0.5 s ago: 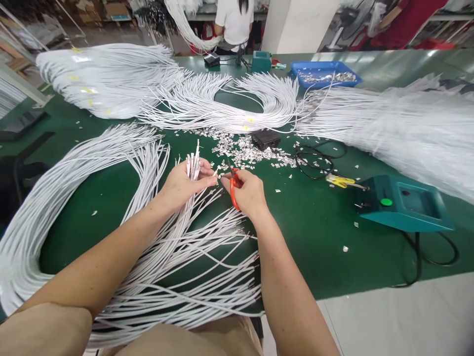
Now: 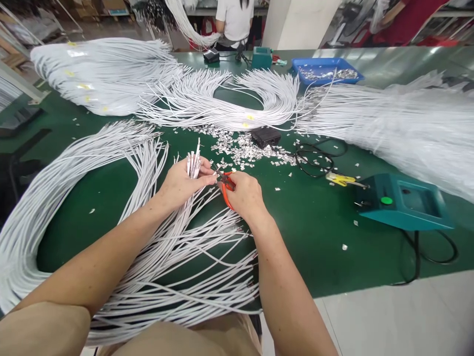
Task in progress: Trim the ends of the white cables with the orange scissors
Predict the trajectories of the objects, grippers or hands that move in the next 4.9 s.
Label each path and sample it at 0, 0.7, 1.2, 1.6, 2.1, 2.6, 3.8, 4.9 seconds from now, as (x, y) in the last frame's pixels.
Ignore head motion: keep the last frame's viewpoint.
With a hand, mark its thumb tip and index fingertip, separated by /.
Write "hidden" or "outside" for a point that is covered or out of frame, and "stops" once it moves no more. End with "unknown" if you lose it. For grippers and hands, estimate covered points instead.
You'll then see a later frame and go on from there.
orange-handled scissors: (225, 184) (244, 175) (242, 176) (244, 174) (251, 173) (237, 178) (224, 183) (231, 181)
bunch of white cables: (190, 182) (193, 184) (195, 185) (195, 185) (198, 187) (199, 188) (190, 183) (190, 183)
left hand: (218, 180)/(210, 167) (219, 178)/(208, 171) (220, 179)/(209, 174) (220, 182)/(209, 174) (216, 184)/(220, 172) (219, 182)/(216, 176) (212, 177)/(205, 172) (214, 177)/(204, 173)
right hand: (223, 182)/(228, 190) (224, 169)/(223, 170) (224, 171)/(221, 170) (226, 166)/(224, 171) (238, 164)/(236, 168) (226, 167)/(227, 172) (226, 183)/(228, 189) (222, 179)/(223, 183)

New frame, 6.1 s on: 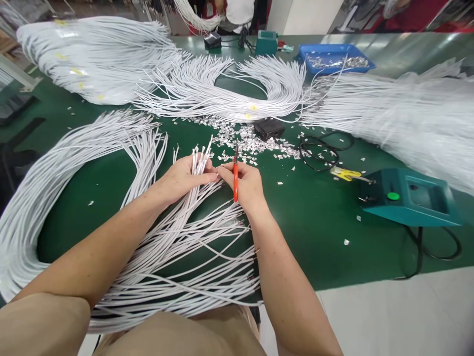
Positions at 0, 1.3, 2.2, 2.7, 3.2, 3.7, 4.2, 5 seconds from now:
orange-handled scissors: (236, 172) (225, 177) (223, 177) (236, 174) (238, 168) (242, 169) (238, 169) (232, 172)
left hand: (218, 175)/(214, 170) (217, 173)/(206, 165) (212, 171)/(204, 166) (214, 170)/(205, 165) (216, 173)/(208, 167) (218, 171)/(205, 168) (210, 177)/(213, 165) (216, 177)/(205, 170)
right hand: (221, 166)/(222, 170) (223, 176)/(226, 183) (216, 177)/(224, 184) (223, 171)/(222, 172) (218, 166)/(219, 168) (225, 160)/(224, 167) (229, 165)/(228, 164) (215, 165)/(217, 171)

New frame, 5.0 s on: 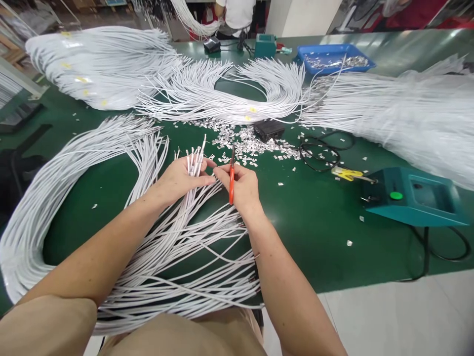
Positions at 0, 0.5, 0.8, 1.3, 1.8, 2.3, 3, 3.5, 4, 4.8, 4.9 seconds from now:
orange-handled scissors: (232, 174) (223, 181) (221, 182) (222, 182) (232, 175) (235, 172) (242, 171) (221, 179) (219, 180) (217, 185) (218, 186)
left hand: (216, 179)/(205, 172) (211, 175)/(202, 169) (211, 177)/(202, 171) (210, 174)/(203, 171) (212, 175)/(202, 170) (216, 178)/(206, 172) (209, 183)/(214, 172) (209, 183)/(215, 169) (206, 183)/(194, 178) stops
right hand: (215, 167)/(217, 173) (214, 178)/(221, 187) (218, 181)/(222, 188) (218, 181)/(223, 189) (219, 171)/(220, 174) (217, 170)/(216, 169) (229, 161)/(226, 162) (210, 176)/(212, 181) (210, 179)/(211, 184) (214, 186)/(220, 194) (213, 186)/(220, 194)

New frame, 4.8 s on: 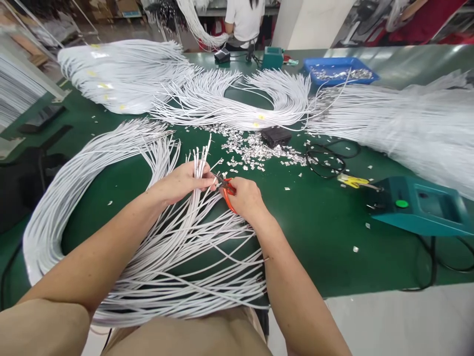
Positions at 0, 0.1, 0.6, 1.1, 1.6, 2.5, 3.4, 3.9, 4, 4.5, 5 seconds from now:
orange-handled scissors: (227, 188) (228, 188) (227, 187) (231, 174) (228, 174) (239, 171) (230, 172) (224, 180) (223, 179) (225, 179) (234, 171)
left hand: (214, 183)/(205, 177) (215, 184)/(206, 178) (216, 181)/(206, 176) (213, 180)/(205, 177) (212, 179)/(205, 175) (216, 181)/(214, 175) (213, 174)/(207, 171) (209, 171)/(205, 170) (209, 171)/(205, 170) (209, 169)/(203, 168) (213, 174)/(206, 172)
right hand: (224, 189)/(229, 196) (223, 189)/(229, 196) (222, 188)/(228, 196) (212, 172)/(213, 172) (213, 166)/(215, 178) (222, 160)/(223, 154) (212, 166)/(213, 171) (218, 178)/(228, 187) (219, 178)/(229, 188) (220, 178)/(227, 186) (216, 168)/(215, 168)

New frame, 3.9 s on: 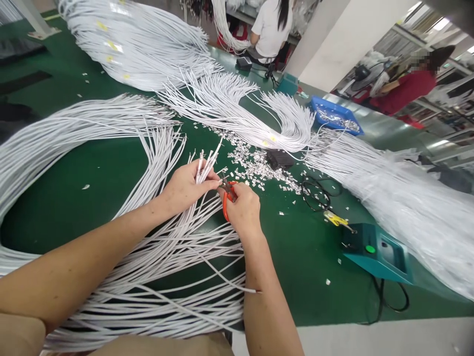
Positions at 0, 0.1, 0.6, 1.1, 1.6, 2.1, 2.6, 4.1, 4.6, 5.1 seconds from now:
orange-handled scissors: (227, 193) (227, 192) (229, 192) (244, 189) (256, 191) (248, 189) (242, 192) (249, 190) (266, 192) (255, 190)
bunch of white cables: (197, 187) (196, 187) (197, 185) (199, 190) (202, 191) (204, 190) (202, 187) (203, 191) stops
left hand: (218, 182)/(214, 179) (218, 183)/(213, 180) (221, 181)/(212, 178) (222, 186)/(214, 182) (225, 186)/(224, 182) (229, 189)/(223, 185) (228, 183)/(226, 177) (228, 186)/(226, 180) (229, 183)/(225, 182) (237, 187)/(227, 183)
right hand: (222, 189)/(230, 201) (223, 190)/(231, 202) (225, 190)/(229, 200) (227, 181)/(224, 180) (245, 177)/(243, 177) (234, 177)/(233, 181) (229, 180)/(227, 186) (232, 181)/(230, 183) (257, 176)/(254, 171) (236, 180)/(233, 186)

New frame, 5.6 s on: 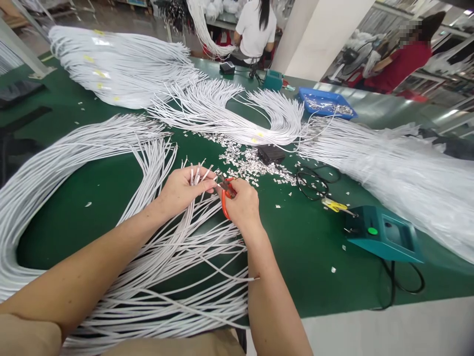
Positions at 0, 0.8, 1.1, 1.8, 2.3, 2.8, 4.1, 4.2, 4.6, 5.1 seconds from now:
orange-handled scissors: (226, 189) (240, 189) (241, 187) (243, 187) (237, 187) (237, 191) (241, 188) (240, 188) (244, 186) (239, 188)
right hand: (221, 188)/(223, 194) (224, 180)/(223, 182) (222, 181)/(223, 182) (228, 175)/(227, 187) (229, 178)/(226, 176) (224, 181)/(223, 183) (224, 180)/(223, 182) (224, 181)/(223, 184) (231, 175)/(230, 181) (226, 178)/(222, 180)

